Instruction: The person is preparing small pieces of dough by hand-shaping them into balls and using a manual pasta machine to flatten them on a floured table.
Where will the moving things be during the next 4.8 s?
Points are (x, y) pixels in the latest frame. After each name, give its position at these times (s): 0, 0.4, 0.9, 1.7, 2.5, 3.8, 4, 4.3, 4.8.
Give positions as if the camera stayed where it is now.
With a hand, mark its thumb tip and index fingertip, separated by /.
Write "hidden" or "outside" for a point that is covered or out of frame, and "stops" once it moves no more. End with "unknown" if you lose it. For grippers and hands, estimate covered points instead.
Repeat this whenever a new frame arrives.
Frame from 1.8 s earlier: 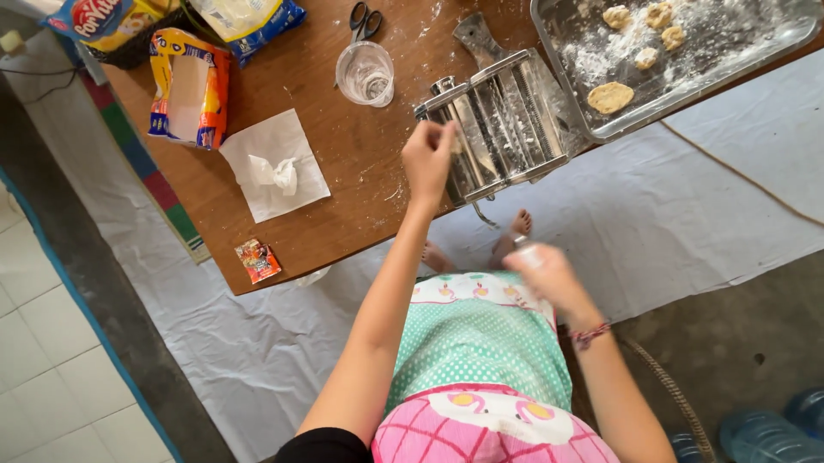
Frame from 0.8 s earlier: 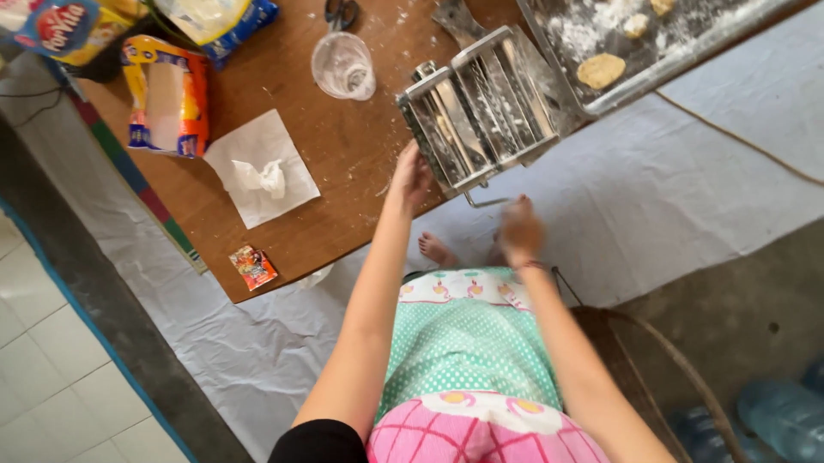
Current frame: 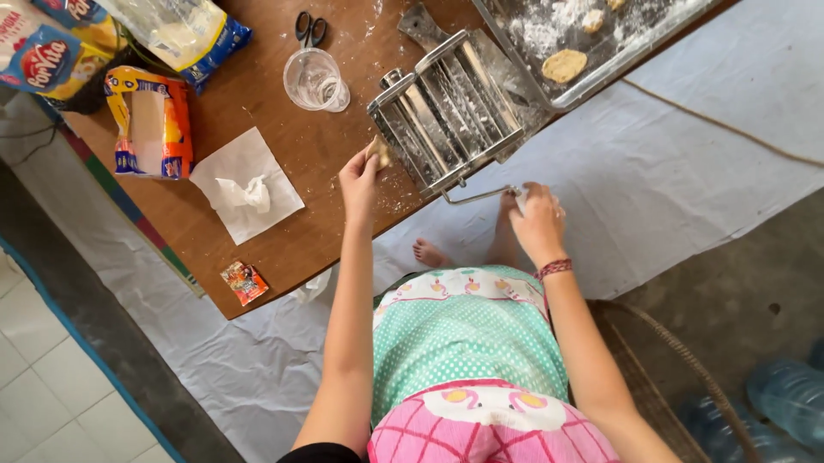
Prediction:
pasta machine crank with white handle: (521, 198) (527, 197) (536, 195) (536, 195) (536, 195) (474, 214) (414, 263) (518, 220) (422, 279)
yellow dough piece: (380, 152) (445, 159) (577, 76) outside outside stops
yellow dough piece: outside outside outside hidden outside (396, 120) (406, 130) stops
left hand: (377, 153)/(375, 143) (436, 159)/(438, 146) (542, 97)/(544, 90) (535, 92)/(545, 89) (527, 66)/(527, 56) (402, 119)/(394, 113) (393, 120)/(383, 117) (383, 135)/(398, 143) (410, 140)/(414, 139)
right hand: (510, 202)/(523, 188) (493, 155)/(462, 148) (580, 67)/(587, 72) outside (526, 0)/outside (468, 207)/(481, 188) (402, 277)/(426, 292) (503, 231)/(514, 237) (414, 306)/(424, 297)

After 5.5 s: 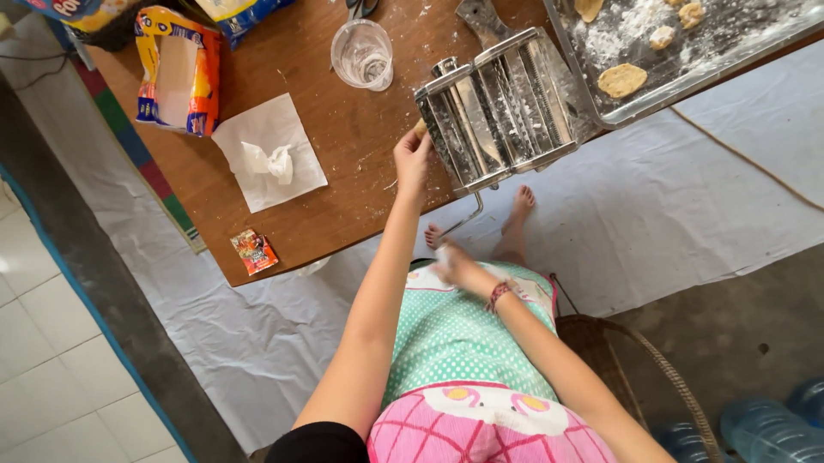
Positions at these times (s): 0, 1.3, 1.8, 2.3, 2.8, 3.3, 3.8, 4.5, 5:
pasta machine crank with white handle: (444, 255) (439, 268) (439, 268) (439, 268) (439, 268) (439, 268) (439, 268) (439, 268) (433, 272)
yellow dough piece: (421, 127) (631, 35) (591, 29) stops
yellow dough piece: (661, 36) (661, 36) (661, 36) (636, 42) (546, 128) (490, 184) (477, 197) (457, 163) (448, 125)
left hand: (432, 129)/(432, 129) (552, 122)/(559, 120) (542, 119)/(555, 115) (577, 97)/(588, 97) (564, 133)/(543, 117) (496, 186)/(490, 177) (477, 191)/(475, 185) (455, 164)/(455, 157) (454, 124)/(446, 127)
right hand: (419, 262)/(426, 235) (623, 45)/(627, 39) (631, 17)/(632, 10) (623, 53)/(637, 34) (536, 139)/(540, 127) (494, 182)/(494, 176) (493, 202)/(489, 192) (515, 204)/(504, 223) (418, 278)/(424, 286)

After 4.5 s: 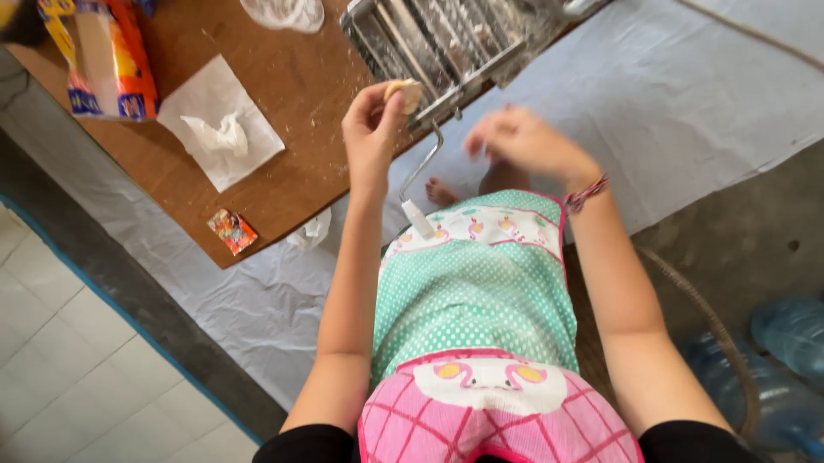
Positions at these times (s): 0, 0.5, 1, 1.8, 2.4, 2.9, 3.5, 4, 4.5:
pasta machine crank with white handle: (417, 219) (413, 223) (532, 150) (520, 183) (414, 224) stops
yellow dough piece: (403, 95) (395, 56) (404, 65) (404, 65) (406, 56) (409, 45) outside outside outside
left hand: (399, 96)/(400, 88) (401, 53)/(394, 59) (353, 71)/(369, 83) (404, 84)/(402, 82) (379, 66)/(383, 65) (407, 49)/(406, 48) outside outside outside
right hand: (475, 130)/(469, 154) (398, 231)/(407, 239) (514, 156)/(525, 156) (511, 213)/(510, 204) (408, 258)/(409, 246) (497, 89)/(481, 53) outside outside outside

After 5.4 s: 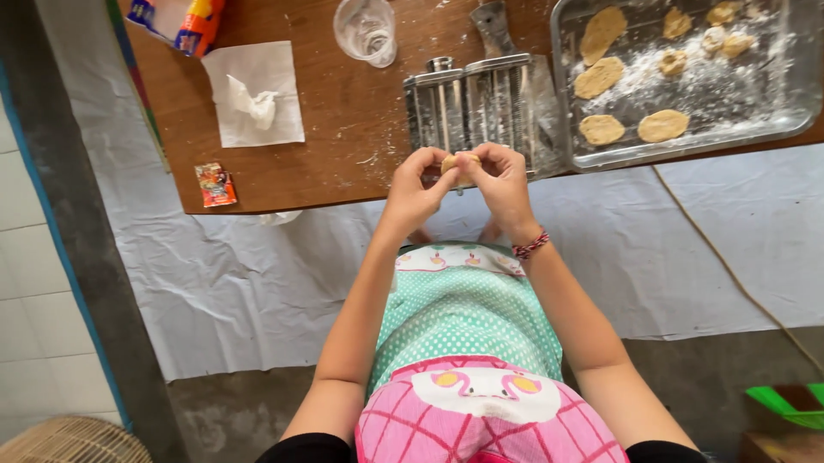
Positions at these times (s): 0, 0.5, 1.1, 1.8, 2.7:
pasta machine crank with white handle: (390, 272) (390, 272) (390, 272) (511, 238) (501, 234)
yellow dough piece: (455, 163) (424, 176) (441, 126) (445, 138) (445, 138)
left hand: (460, 170)/(455, 161) (435, 176)/(430, 166) (448, 128)/(442, 126) (407, 120)/(412, 127) (435, 132)/(449, 139)
right hand: (457, 155)/(459, 161) (427, 164)/(428, 162) (396, 246)/(399, 261) (492, 234)/(498, 241) (495, 235)/(499, 230)

